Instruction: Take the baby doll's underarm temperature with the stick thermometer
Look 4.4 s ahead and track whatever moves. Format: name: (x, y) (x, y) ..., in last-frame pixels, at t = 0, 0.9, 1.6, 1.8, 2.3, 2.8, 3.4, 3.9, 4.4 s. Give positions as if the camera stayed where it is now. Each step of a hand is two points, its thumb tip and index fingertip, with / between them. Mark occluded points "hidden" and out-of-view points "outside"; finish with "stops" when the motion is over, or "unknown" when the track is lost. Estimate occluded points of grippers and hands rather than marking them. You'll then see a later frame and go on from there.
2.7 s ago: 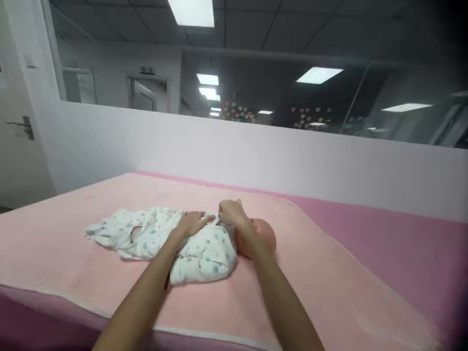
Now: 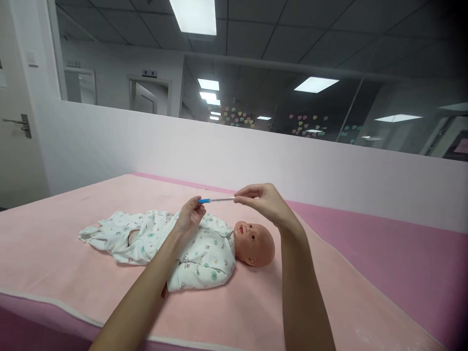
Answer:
stick thermometer with blue end: (217, 200) hidden hidden hidden (256, 292) stops
left hand: (197, 195)/(201, 199) (226, 231)/(229, 233) (222, 230)/(229, 228) (222, 230)/(230, 228) (225, 233)/(231, 232) (225, 239)/(231, 235) (225, 238)/(232, 235) (224, 236)/(231, 235) (224, 236)/(227, 238)

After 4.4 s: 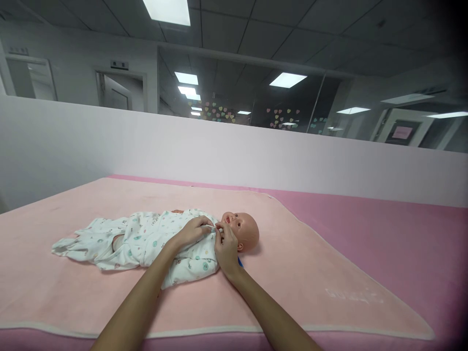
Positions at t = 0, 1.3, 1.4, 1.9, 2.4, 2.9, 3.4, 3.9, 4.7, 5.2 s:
left hand: (212, 227)/(215, 229) (192, 226)/(196, 228) (194, 227)/(198, 228) (196, 230)/(199, 229) (195, 226)/(199, 226) (195, 226)/(197, 227) (193, 226)/(197, 227) (195, 220)/(195, 224) (189, 224)/(199, 221) (191, 229)/(200, 223)
right hand: (218, 229)/(214, 227) (196, 229)/(191, 225) (198, 231)/(193, 224) (199, 234)/(197, 233) (199, 234)/(199, 233) (200, 230)/(198, 232) (199, 231)/(199, 232) (199, 225)/(199, 229) stops

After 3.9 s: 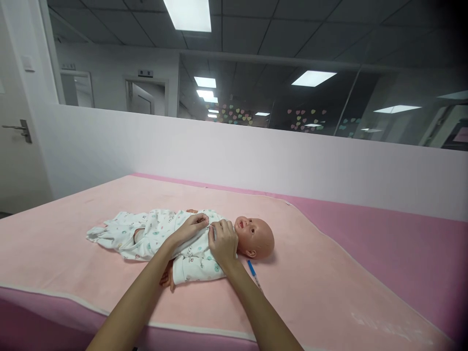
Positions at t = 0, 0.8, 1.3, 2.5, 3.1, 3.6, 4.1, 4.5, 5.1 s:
left hand: (209, 221)/(208, 226) (203, 225)/(212, 223) (204, 230)/(214, 225) (205, 229)/(207, 228) (206, 231)/(206, 229) (205, 224)/(209, 226) stops

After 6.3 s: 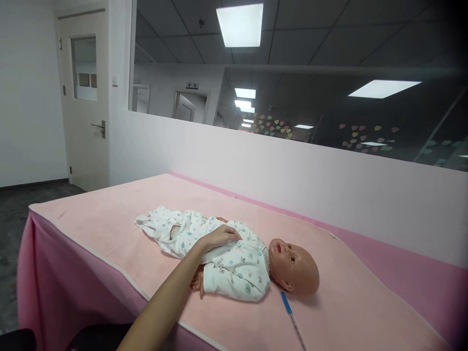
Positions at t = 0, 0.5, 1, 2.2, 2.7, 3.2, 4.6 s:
left hand: (240, 239)/(243, 243) (230, 226)/(232, 231) (228, 232)/(229, 234) unknown

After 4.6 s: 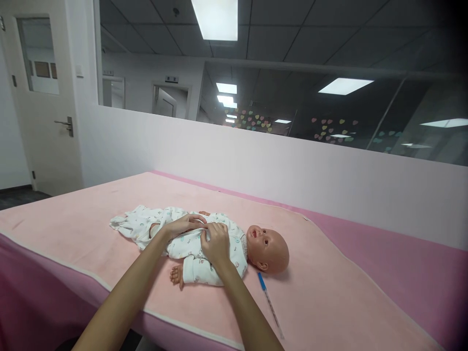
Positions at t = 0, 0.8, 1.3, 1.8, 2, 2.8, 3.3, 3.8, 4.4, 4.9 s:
left hand: (205, 226)/(208, 224) (200, 235)/(209, 222) (200, 233)/(207, 220) stops

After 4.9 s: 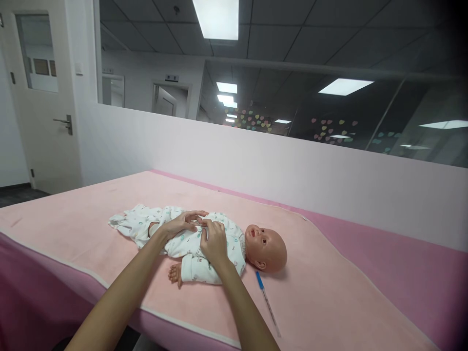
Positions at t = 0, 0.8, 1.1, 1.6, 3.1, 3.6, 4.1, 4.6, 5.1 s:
stick thermometer with blue end: (268, 303) (268, 303) (268, 303) (268, 303) (268, 303) (268, 303) (240, 252) (216, 209) (221, 219)
left hand: (196, 231)/(206, 215) (199, 233)/(207, 217) (199, 234)/(206, 218) (199, 228)/(206, 215) (202, 226)/(207, 212) (202, 226)/(207, 215) (203, 226)/(206, 216) (196, 209)/(197, 206) (203, 215)/(204, 214)
right hand: (207, 230)/(200, 223) (206, 229)/(199, 225) (205, 228)/(199, 225) (203, 233)/(199, 222) (203, 230)/(200, 229) (264, 294)/(263, 293) unknown

